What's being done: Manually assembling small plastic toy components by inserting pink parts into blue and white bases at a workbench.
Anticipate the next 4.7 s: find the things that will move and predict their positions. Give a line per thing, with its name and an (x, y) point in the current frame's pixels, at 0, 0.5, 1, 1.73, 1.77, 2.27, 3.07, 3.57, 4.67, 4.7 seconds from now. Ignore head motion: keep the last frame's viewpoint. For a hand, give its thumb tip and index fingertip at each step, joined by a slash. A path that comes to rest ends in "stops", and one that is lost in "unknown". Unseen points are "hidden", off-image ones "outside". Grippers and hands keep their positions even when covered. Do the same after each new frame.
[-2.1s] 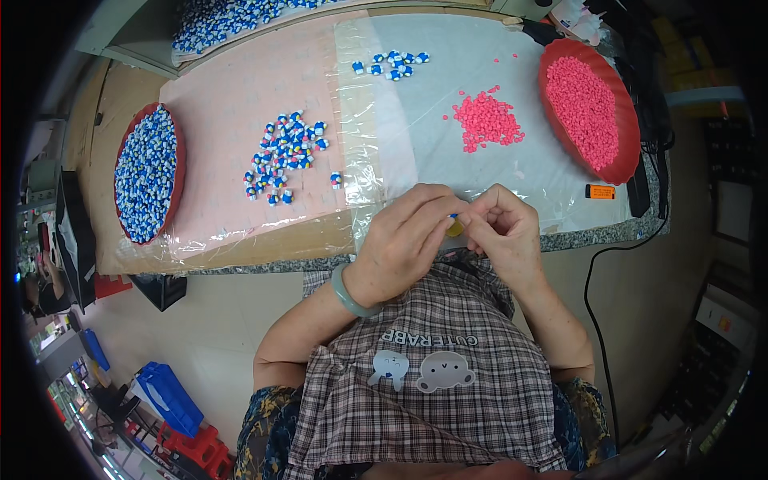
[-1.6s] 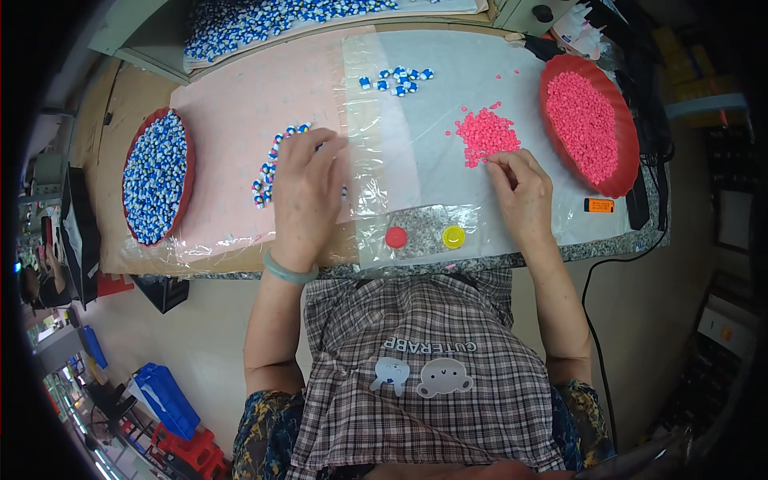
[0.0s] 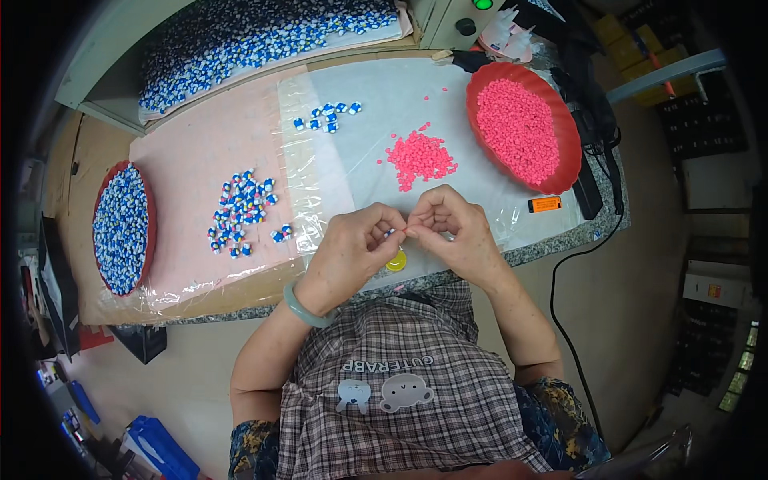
blue and white toy base: (391, 233) (388, 233) (387, 233) (370, 237) (368, 238) (373, 242) (386, 249) (390, 255) hidden hidden
small pink plastic part: (406, 230) (408, 228) (421, 234) (415, 259) (414, 259) (415, 259) (400, 249) (400, 252) hidden hidden
left hand: (398, 236)/(396, 226) (401, 233)/(397, 229) (398, 235)/(397, 224) (374, 244)/(382, 225) (374, 244)/(381, 227) (376, 251)/(379, 231) (387, 256)/(387, 239) (388, 255)/(389, 247) (331, 134)/(338, 121) (337, 125)/(345, 113)
right hand: (409, 231)/(416, 212) (412, 232)/(413, 225) (423, 231)/(421, 234) (415, 259)/(417, 261) (414, 259)/(417, 260) (415, 259)/(420, 262) (404, 242)/(404, 250) (404, 244)/(404, 247) (413, 196)/(410, 189) (412, 198)/(409, 191)

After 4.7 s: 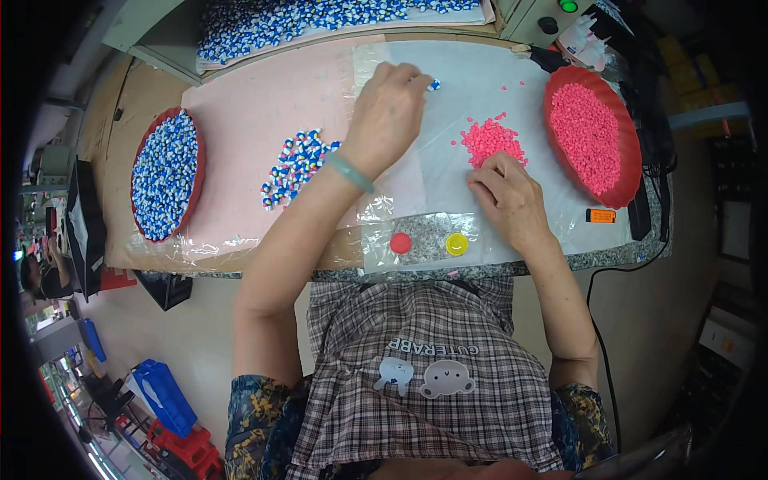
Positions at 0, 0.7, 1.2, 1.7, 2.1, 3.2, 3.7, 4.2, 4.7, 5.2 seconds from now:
blue and white toy base: (434, 85) (450, 140) (461, 187) (462, 222) (457, 223) (451, 223) (444, 229) (444, 228) (452, 233) (456, 231)
small pink plastic part: hidden hidden (486, 212) (480, 225) (474, 224) (474, 246) (471, 250) (471, 249) (477, 244) (464, 233)
left hand: (416, 99)/(426, 88) (424, 102)/(431, 97) (464, 194)/(472, 184) (468, 231)/(469, 221) (468, 231)/(469, 222) (443, 226)/(457, 212) (436, 230)/(447, 218) (435, 233)/(443, 220) (443, 239)/(450, 227) (449, 241)/(453, 223)
right hand: (480, 185)/(479, 177) (481, 198)/(482, 193) (486, 213)/(496, 206) (484, 229)/(490, 212) (476, 227)/(479, 219) (476, 247)/(478, 249) (472, 250)/(475, 251) (476, 247)/(482, 248) (479, 242)/(483, 244) (467, 232)/(468, 235)

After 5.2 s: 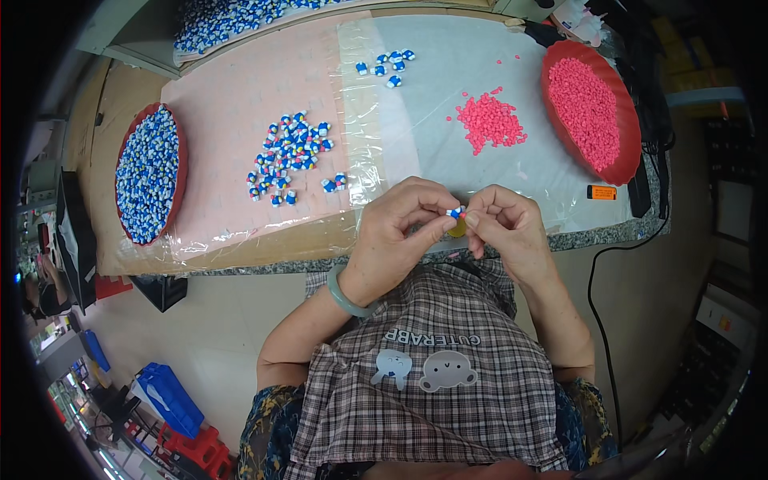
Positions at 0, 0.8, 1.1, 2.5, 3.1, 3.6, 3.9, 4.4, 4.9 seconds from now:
blue and white toy base: (455, 212) (391, 175) hidden (326, 178) stops
blue and white toy base: (394, 82) (394, 82) (394, 82) (451, 192) (457, 192) (436, 189) (427, 188) (439, 197) (459, 209)
small pink plastic part: (463, 215) (398, 175) hidden hidden hidden hidden hidden hidden hidden
small pink plastic part: hidden hidden hidden (472, 190) (485, 198) (472, 226) (471, 227) (474, 227) (475, 215)
left hand: (448, 224)/(452, 204) (387, 183)/(390, 171) (325, 148)/(327, 133) (466, 197)/(460, 194) (456, 189)/(463, 190) (432, 198)/(448, 179) (431, 196)/(440, 172) (438, 205)/(448, 187) (455, 222)/(458, 200)
right hand: (467, 214)/(468, 217) (485, 182)/(484, 179) (484, 159)/(483, 151) (472, 193)/(472, 194) (489, 193)/(487, 197) (472, 226)/(476, 230) (472, 227)/(474, 230) (476, 224)/(479, 227) (482, 210)/(475, 218)

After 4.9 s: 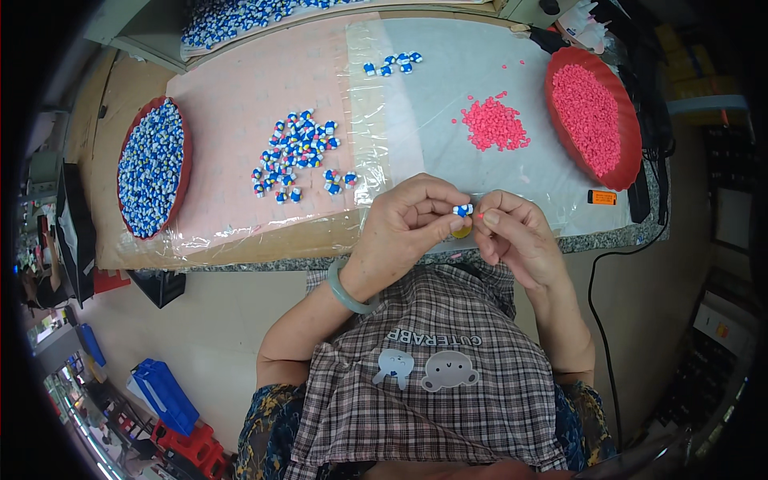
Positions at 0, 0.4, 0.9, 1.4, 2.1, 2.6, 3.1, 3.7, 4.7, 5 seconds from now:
blue and white toy base: (463, 210) (464, 211) (465, 215) (342, 157) hidden hidden (338, 166) stops
blue and white toy base: (415, 58) (415, 58) (415, 58) (415, 58) (438, 100) (457, 142) (448, 189) (447, 209) (465, 214) (466, 214)
small pink plastic part: hidden hidden hidden hidden hidden (499, 198) (475, 228) (474, 228) (474, 215) (473, 214)
left hand: (459, 222)/(462, 201) (460, 223)/(461, 200) (460, 221)/(466, 204) (341, 166)/(347, 150) (416, 64)/(422, 56) (447, 145)/(458, 130) (440, 196)/(448, 180) (442, 216)/(449, 196) (460, 225)/(462, 205) (462, 224)/(464, 207)
right hand: (486, 211)/(479, 219) (478, 209)/(472, 214) (474, 210)/(472, 214) (518, 167)/(517, 161) (512, 155)/(517, 153) (505, 194)/(502, 200) (477, 226)/(480, 231) (475, 226)/(481, 229) (480, 211)/(478, 218) (478, 211)/(477, 216)

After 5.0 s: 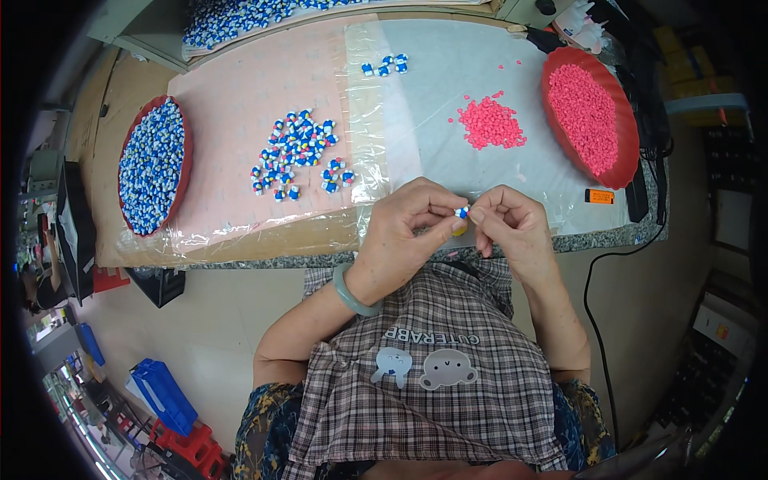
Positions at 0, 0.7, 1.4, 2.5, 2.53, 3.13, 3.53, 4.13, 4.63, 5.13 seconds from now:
blue and white toy base: (462, 212) (359, 157) hidden (353, 134) stops
blue and white toy base: (401, 67) (401, 67) hidden (460, 187) (460, 188) (460, 211) (459, 209) (445, 204) (430, 201) (429, 207)
small pink plastic part: (469, 212) (365, 157) hidden hidden hidden hidden hidden hidden hidden hidden
small pink plastic part: hidden hidden hidden (493, 200) (492, 202) (478, 210) (478, 211) (475, 224) (471, 230) (470, 228)
left hand: (458, 222)/(460, 205) (357, 168)/(358, 155) (395, 72)/(405, 61) (456, 196)/(467, 185) (456, 196)/(466, 186) (469, 215)/(471, 206) (471, 218)/(470, 207) (451, 215)/(457, 201) (433, 210)/(436, 193) (432, 219)/(442, 202)
right hand: (474, 209)/(473, 215) (502, 174)/(499, 169) (495, 160)/(498, 154) (500, 199)/(491, 192) (500, 200)/(491, 194) (481, 214)/(487, 203) (482, 214)/(486, 209) (481, 224)/(477, 224) (472, 230)/(476, 232) (471, 228)/(479, 232)

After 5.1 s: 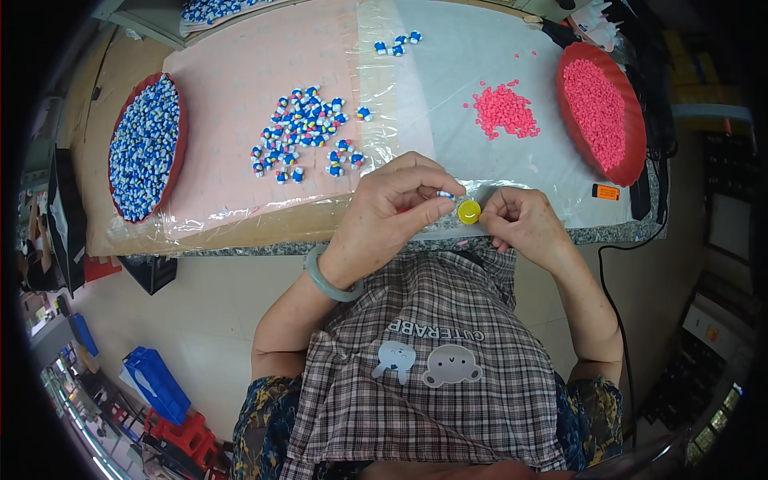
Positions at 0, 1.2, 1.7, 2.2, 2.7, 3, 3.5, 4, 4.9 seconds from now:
blue and white toy base: (445, 194) (473, 204) (470, 203) hidden hidden hidden hidden hidden hidden
blue and white toy base: (414, 37) (414, 37) (414, 37) (414, 37) (423, 37) (428, 36) (480, 190) (477, 200) (440, 183)
small pink plastic part: hidden hidden hidden hidden hidden (509, 151) (497, 193) (496, 199) (483, 218)
left hand: (446, 206)/(457, 190) (469, 213)/(473, 192) (466, 208)/(474, 193) (348, 119)/(351, 105) (411, 42)/(414, 31) (430, 43)/(430, 34) (485, 200)/(488, 185) (493, 205)/(489, 199) (450, 193)/(450, 184)
right hand: (482, 217)/(489, 221) (485, 209)/(488, 210) (478, 203)/(482, 203) (501, 141)/(503, 132) (499, 133)/(503, 129) (509, 153)/(512, 152) (503, 194)/(511, 177) (495, 202)/(497, 197) (485, 219)/(489, 223)

